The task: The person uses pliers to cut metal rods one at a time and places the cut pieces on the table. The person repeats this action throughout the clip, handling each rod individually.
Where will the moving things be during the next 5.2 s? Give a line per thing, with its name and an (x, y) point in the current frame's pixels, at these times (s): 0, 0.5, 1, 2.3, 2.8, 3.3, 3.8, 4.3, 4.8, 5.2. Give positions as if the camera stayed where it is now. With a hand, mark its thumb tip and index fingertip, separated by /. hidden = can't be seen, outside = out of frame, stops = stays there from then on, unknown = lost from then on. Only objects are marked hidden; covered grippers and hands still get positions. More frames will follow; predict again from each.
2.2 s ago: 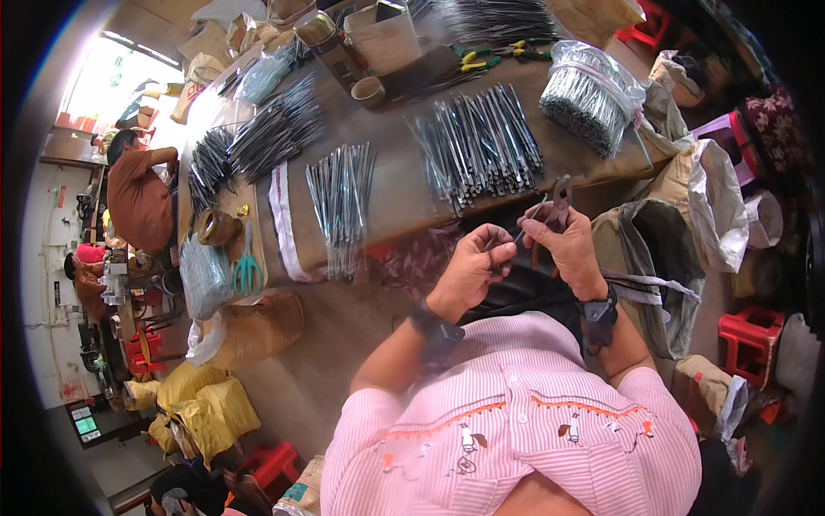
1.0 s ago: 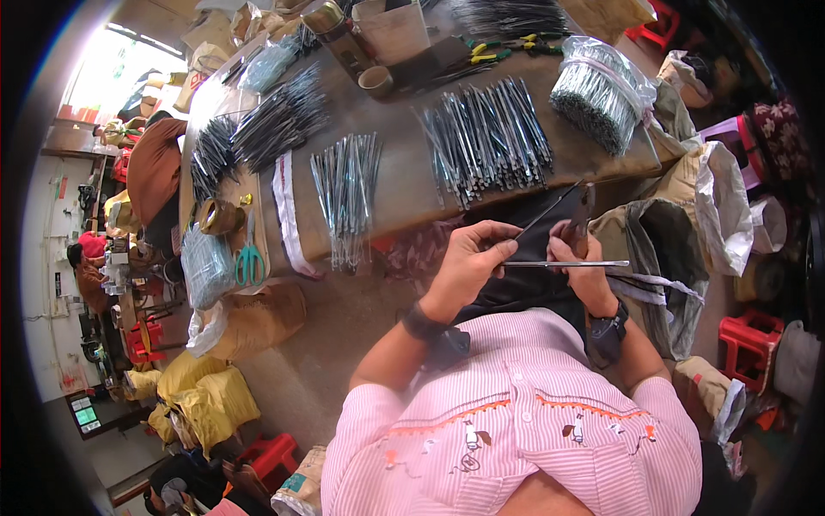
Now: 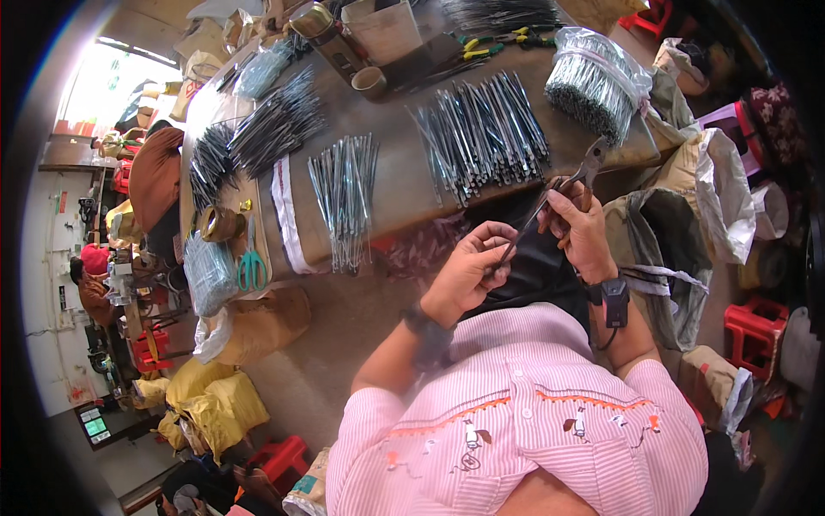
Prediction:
metal pliers with brown handles: (580, 178) (571, 173) (576, 173) (570, 182) (567, 183) (565, 184) (557, 193) (555, 195) (556, 197) (564, 213)
hinged metal rod: (518, 236) (504, 227) (496, 232) (499, 245) (489, 243) (488, 241) (486, 240) (485, 238) (491, 238) (520, 238)
left hand: (511, 246)/(513, 230) (512, 244)/(520, 220) (513, 246)/(524, 223) (528, 257)/(535, 255) (515, 248)/(523, 243) (511, 244)/(522, 245) (510, 246)/(513, 238) (510, 248)/(515, 241) (516, 252)/(520, 248) (518, 251)/(523, 240)
right hand: (555, 192)/(549, 189) (547, 190)/(541, 190) (549, 189)/(543, 183) (544, 200)/(538, 195) (544, 199)/(538, 194) (540, 202)/(535, 196) (536, 206)/(532, 200) (538, 209)/(532, 202) (539, 210)/(533, 204) (559, 247)/(542, 222)

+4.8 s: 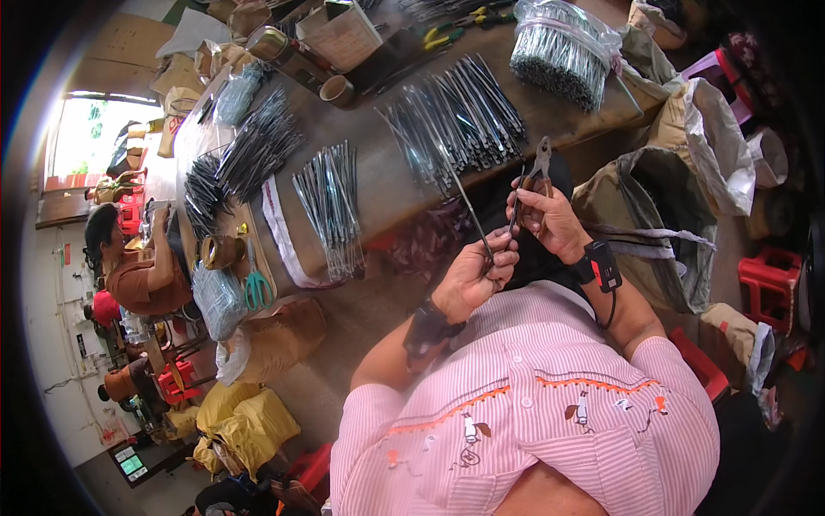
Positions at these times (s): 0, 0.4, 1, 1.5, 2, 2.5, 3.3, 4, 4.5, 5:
metal pliers with brown handles: (538, 173) (548, 188) (537, 217) (534, 214) (519, 201) (489, 200) (531, 174) (600, 164) (630, 104) (632, 130)
hinged metal rod: (477, 224) (505, 221) (531, 244) (535, 240) (487, 197) (447, 198) hidden hidden hidden hidden
hinged metal rod: hidden hidden hidden hidden hidden hidden hidden (394, 164) (404, 190) (386, 194)
left hand: (504, 235)/(508, 231) (505, 234)/(508, 223) (498, 226)/(502, 208) (502, 229)/(504, 214) (478, 240)/(456, 206) (430, 246)/(416, 222) (325, 222)/(320, 225) (392, 169)/(393, 167) (405, 214)/(407, 208) (401, 229)/(399, 223)
right hand: (522, 190)/(515, 184) (547, 224)/(527, 201) (557, 244)/(530, 204) (555, 231)/(545, 217) (535, 219)/(527, 208) (506, 215)/(498, 203) (544, 204)/(525, 189) (602, 180)/(589, 174) (605, 104)/(608, 106) (621, 117)/(614, 115)

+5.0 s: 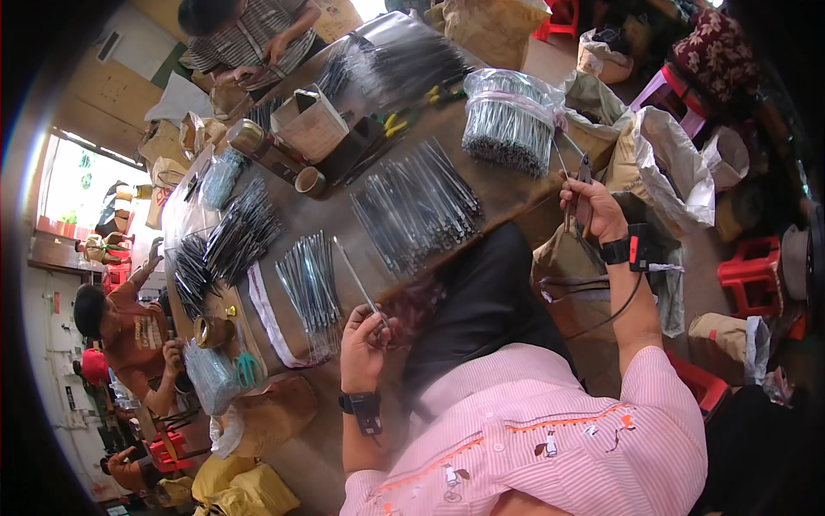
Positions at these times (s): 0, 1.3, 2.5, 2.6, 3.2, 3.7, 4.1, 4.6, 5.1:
metal pliers with brown handles: (581, 184) (522, 247) (505, 251) (505, 251) (513, 277) (500, 282) (498, 282) (498, 284) (467, 274)
hinged metal rod: (360, 281) (445, 276) (464, 291) (456, 280) (508, 308) (502, 298) (502, 292) (500, 288) (428, 269)
thin silver wire: (561, 160) (505, 251) (488, 261) (489, 261) (492, 254) (485, 257) (480, 262) (481, 260) hidden
left hand: (376, 312)/(374, 307) (468, 298)/(460, 290) (471, 286)/(474, 291) (473, 287)/(474, 290) (467, 293)/(470, 280) (465, 290)/(468, 279) (465, 289)/(467, 280) (468, 293)/(468, 283) (417, 301)/(410, 288)
right hand: (569, 175)/(563, 174) (494, 261)/(497, 253) (487, 269)/(484, 260) (487, 269)/(484, 261) (525, 320)/(501, 300) (522, 299)/(505, 276) (522, 302)/(508, 286) (518, 302)/(510, 289) (487, 294)/(474, 280)

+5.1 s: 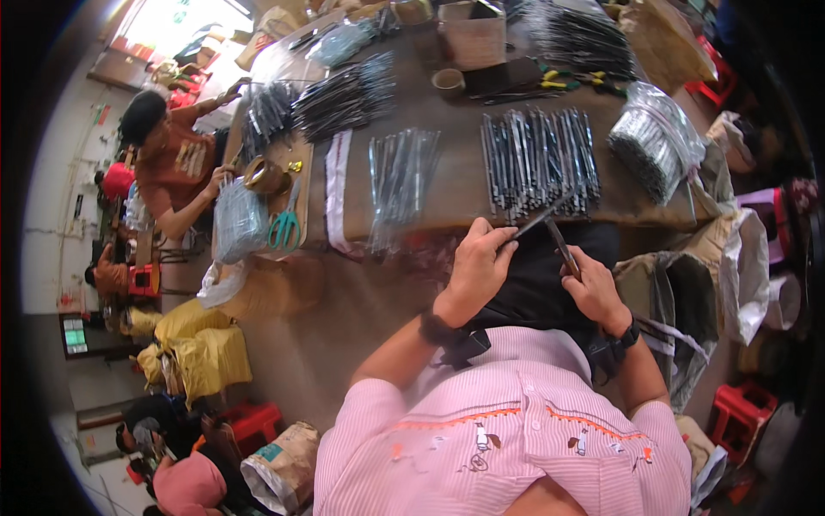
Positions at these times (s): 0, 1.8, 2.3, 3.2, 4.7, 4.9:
metal pliers with brown handles: (562, 246) (673, 241) (679, 197) (688, 222) (630, 227) (615, 232)
hinged metal rod: hidden (463, 165) (475, 174) (487, 183) (556, 228) (557, 231)
thin silver wire: hidden hidden hidden (673, 200) (605, 231) (611, 227)
left hand: (512, 245)/(511, 230) (466, 198)/(449, 180) (476, 192)/(473, 190) (478, 219)/(483, 207) (562, 255)/(561, 246) (564, 254)/(562, 246)
right hand: (570, 275)/(564, 255) (676, 250)/(667, 238) (659, 201)/(662, 202) (671, 212)/(674, 213) (602, 232)/(605, 229) (585, 237)/(591, 230)

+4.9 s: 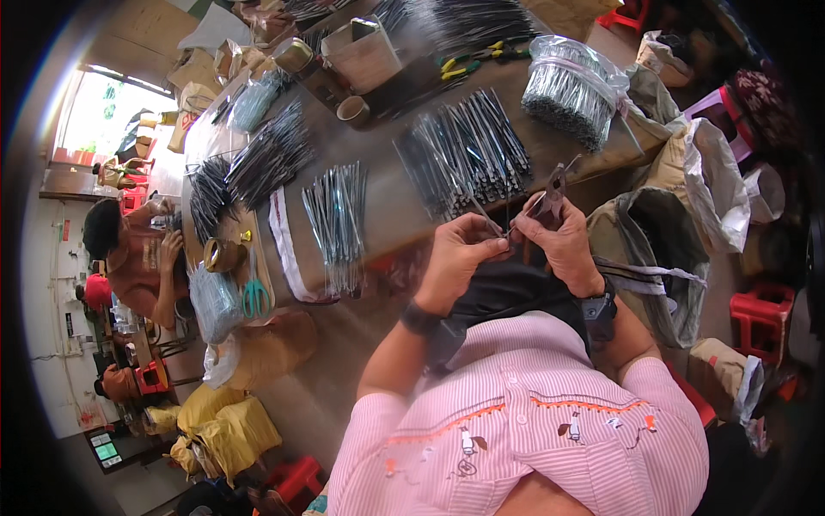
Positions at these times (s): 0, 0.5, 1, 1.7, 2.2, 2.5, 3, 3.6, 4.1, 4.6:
metal pliers with brown handles: (549, 200) (567, 200) (566, 205) (557, 205) (556, 233) (544, 239) (539, 241) (511, 241) (517, 232) (525, 215)
hinged metal rod: (490, 221) (503, 225) (505, 228) (504, 242) (544, 267) (543, 263) (543, 253) (515, 245) (483, 230) hidden
thin silver wire: (544, 196) (527, 238) (530, 241) (534, 209) (535, 211) (533, 209) (524, 215) (498, 213) hidden hidden
left hand: (504, 241)/(500, 233) (517, 268)/(517, 254) (521, 273)/(521, 259) (512, 242)/(509, 241) (505, 241)/(512, 226) (504, 239)/(511, 228) (505, 237)/(508, 228) (477, 243)/(482, 234) (470, 247)/(464, 233) (354, 235)/(350, 229)
right hand: (520, 217)/(525, 207) (544, 209)/(544, 201) (544, 217)/(541, 202) (534, 220)/(531, 215) (554, 278)/(535, 248) (560, 273)/(540, 226) (557, 263)/(546, 244) (531, 262)/(522, 245) (531, 254)/(523, 239) (533, 245)/(518, 229)

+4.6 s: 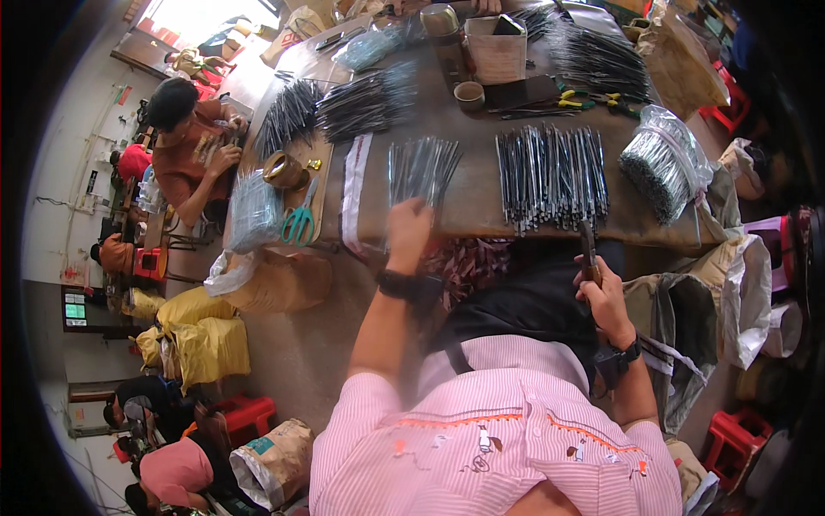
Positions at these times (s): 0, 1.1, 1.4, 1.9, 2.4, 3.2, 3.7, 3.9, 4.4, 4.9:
metal pliers with brown handles: (589, 253) (667, 264) (690, 230) (685, 259) (671, 250) (628, 255) (619, 261) (647, 257) (624, 257) (618, 257)
hinged metal rod: hidden (488, 189) (490, 186) (481, 190) (529, 225) (563, 241) (551, 242) (548, 247) (576, 261) (552, 268)
thin silver wire: hidden hidden hidden (677, 234) (667, 235) (607, 258) (606, 251) (589, 262) (584, 279) (597, 257)
left hand: (428, 205)/(424, 198) (480, 206)/(484, 200) (479, 214)/(484, 206) (471, 234)/(474, 219) (512, 252)/(519, 243) (562, 278)/(561, 267) (560, 276)/(557, 265) (555, 284)/(557, 273) (574, 299)/(580, 285) (571, 276)/(566, 271)
right hand: (586, 282)/(578, 263) (670, 268)/(665, 257) (672, 230)/(674, 227) (678, 254)/(675, 251) (671, 235)/(667, 236) (605, 258)/(610, 249) (592, 257)/(600, 244) (622, 247)/(625, 236) (602, 256)/(602, 251) (597, 263)/(591, 262)

